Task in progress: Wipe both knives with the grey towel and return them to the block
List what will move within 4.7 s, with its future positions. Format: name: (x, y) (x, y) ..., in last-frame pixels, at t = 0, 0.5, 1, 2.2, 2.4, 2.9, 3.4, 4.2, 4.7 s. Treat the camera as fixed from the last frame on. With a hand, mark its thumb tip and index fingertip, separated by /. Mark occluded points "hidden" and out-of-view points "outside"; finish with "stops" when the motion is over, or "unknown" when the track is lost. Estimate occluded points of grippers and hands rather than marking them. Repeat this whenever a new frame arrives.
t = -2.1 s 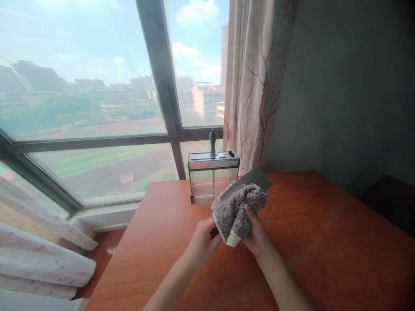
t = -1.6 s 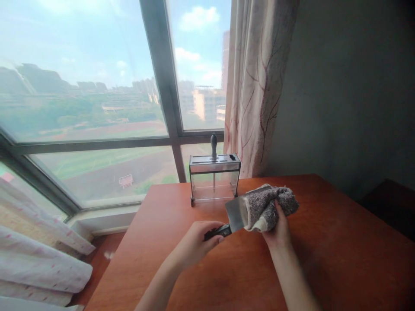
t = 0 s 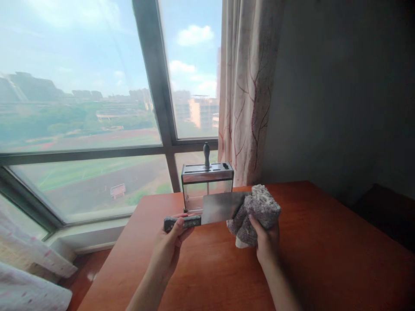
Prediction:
black-handled cleaver: (213, 209) (222, 201) (235, 206) (197, 221) (198, 221) (204, 229) (213, 251) (205, 210) (192, 157)
fluffy grey towel: (255, 215) (240, 225) (251, 224) (239, 272) (241, 270) (237, 282) (232, 252) (224, 258) (217, 259)
left hand: (183, 218)/(185, 216) (194, 222)/(195, 220) (207, 230)/(208, 225) (165, 180)/(171, 189) (170, 175)/(175, 184) (193, 174)/(192, 185) (220, 192)/(216, 205) (202, 159)/(202, 165) (177, 104)/(172, 107)
right hand: (252, 216)/(262, 206) (255, 219)/(244, 214) (258, 214)/(251, 209) (239, 268)/(224, 240) (241, 265)/(224, 232) (235, 278)/(219, 252) (234, 239)/(229, 225) (221, 250)/(217, 231) (216, 251)/(215, 231)

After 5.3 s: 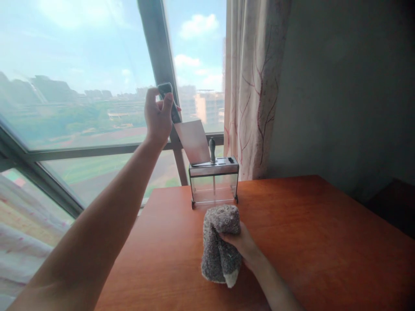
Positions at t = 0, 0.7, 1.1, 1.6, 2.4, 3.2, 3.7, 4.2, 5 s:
black-handled cleaver: (191, 136) (189, 135) (188, 137) (197, 136) (200, 135) (201, 151) (204, 177) (204, 180) (205, 181)
left hand: (171, 93)/(167, 94) (168, 93)/(165, 94) (166, 93)/(164, 95) (189, 93)/(187, 91) (191, 93)/(189, 93) (192, 118)/(189, 116) (197, 142)/(194, 140) (198, 148)/(196, 145) (198, 150)/(196, 146)

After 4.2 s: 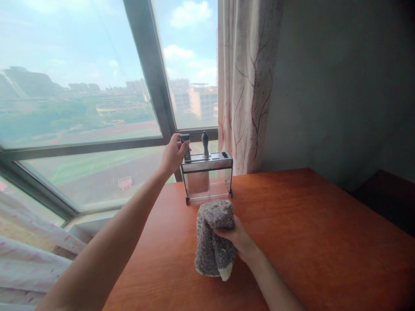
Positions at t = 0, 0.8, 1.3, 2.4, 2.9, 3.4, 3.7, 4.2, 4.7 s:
fluffy grey towel: (215, 239) (215, 239) (215, 239) (215, 239) (215, 239) (220, 226) (231, 216) (244, 206) (241, 208)
dark-handled honing steel: (206, 158) (206, 158) (206, 158) (206, 150) (202, 115) (203, 117) (205, 158) (223, 214) (237, 222)
left hand: (189, 142)/(187, 140) (190, 145)/(188, 141) (203, 138)/(199, 130) (206, 132)/(205, 127) (198, 83)/(197, 76) (185, 91)/(177, 83) (177, 148)/(167, 142) (205, 223)/(202, 220) (228, 251)/(230, 245)
right hand: (214, 231)/(213, 217) (213, 232)/(213, 217) (213, 231)/(213, 217) (213, 231)/(212, 215) (213, 231)/(212, 215) (232, 212)/(225, 210) (252, 206)/(237, 205) (255, 202)/(247, 197) (251, 200)/(243, 197)

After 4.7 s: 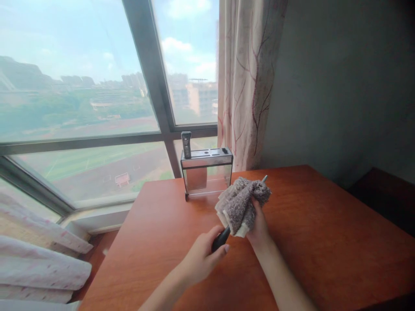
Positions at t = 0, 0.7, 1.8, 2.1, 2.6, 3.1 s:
fluffy grey towel: (241, 204) (256, 200) (224, 206) (231, 203) (232, 202) (226, 210)
dark-handled honing steel: (237, 218) (230, 215) (221, 201) (219, 199) (223, 202) (226, 203)
left hand: (229, 246)/(230, 240) (210, 229)/(212, 230) (203, 220)/(204, 225) (202, 217)/(205, 220) (204, 220)/(208, 220) (210, 225)/(213, 226)
right hand: (251, 196)/(243, 193) (268, 193)/(258, 187) (235, 214)/(234, 204) (248, 202)/(243, 198) (241, 199)/(236, 195) (236, 206)/(233, 199)

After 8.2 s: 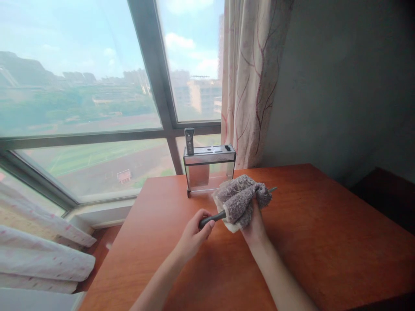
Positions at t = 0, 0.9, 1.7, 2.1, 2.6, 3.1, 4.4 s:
fluffy grey towel: hidden (241, 201) (262, 195) (243, 203) (242, 207) (268, 196) (268, 195)
left hand: (214, 223)/(210, 221) (220, 228)/(220, 234) (212, 224)/(209, 233) (208, 216)/(213, 233) (213, 220)/(211, 229) (213, 221)/(211, 233) (212, 225)/(213, 214)

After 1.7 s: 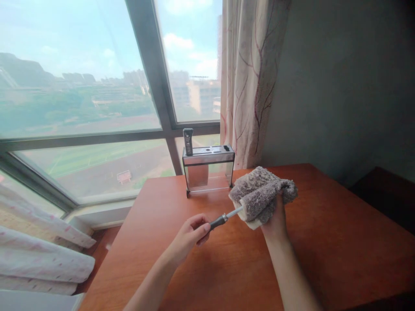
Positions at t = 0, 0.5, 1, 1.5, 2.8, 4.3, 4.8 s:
fluffy grey towel: (261, 195) (242, 202) (240, 206) (266, 195) (266, 195) (242, 201) (229, 210)
dark-handled honing steel: (233, 213) (234, 209) (235, 206) (237, 214) (235, 210) (230, 209) (238, 200)
left hand: (211, 225)/(207, 233) (206, 216)/(212, 233) (212, 220)/(210, 230) (212, 221)/(209, 233) (211, 225)/(212, 215) (212, 220)/(212, 218) (208, 216)/(211, 222)
right hand: (279, 191)/(267, 183) (253, 198)/(251, 190) (248, 201)/(250, 193) (281, 186)/(267, 180) (282, 189)/(272, 184) (255, 193)/(248, 189) (231, 209)/(235, 201)

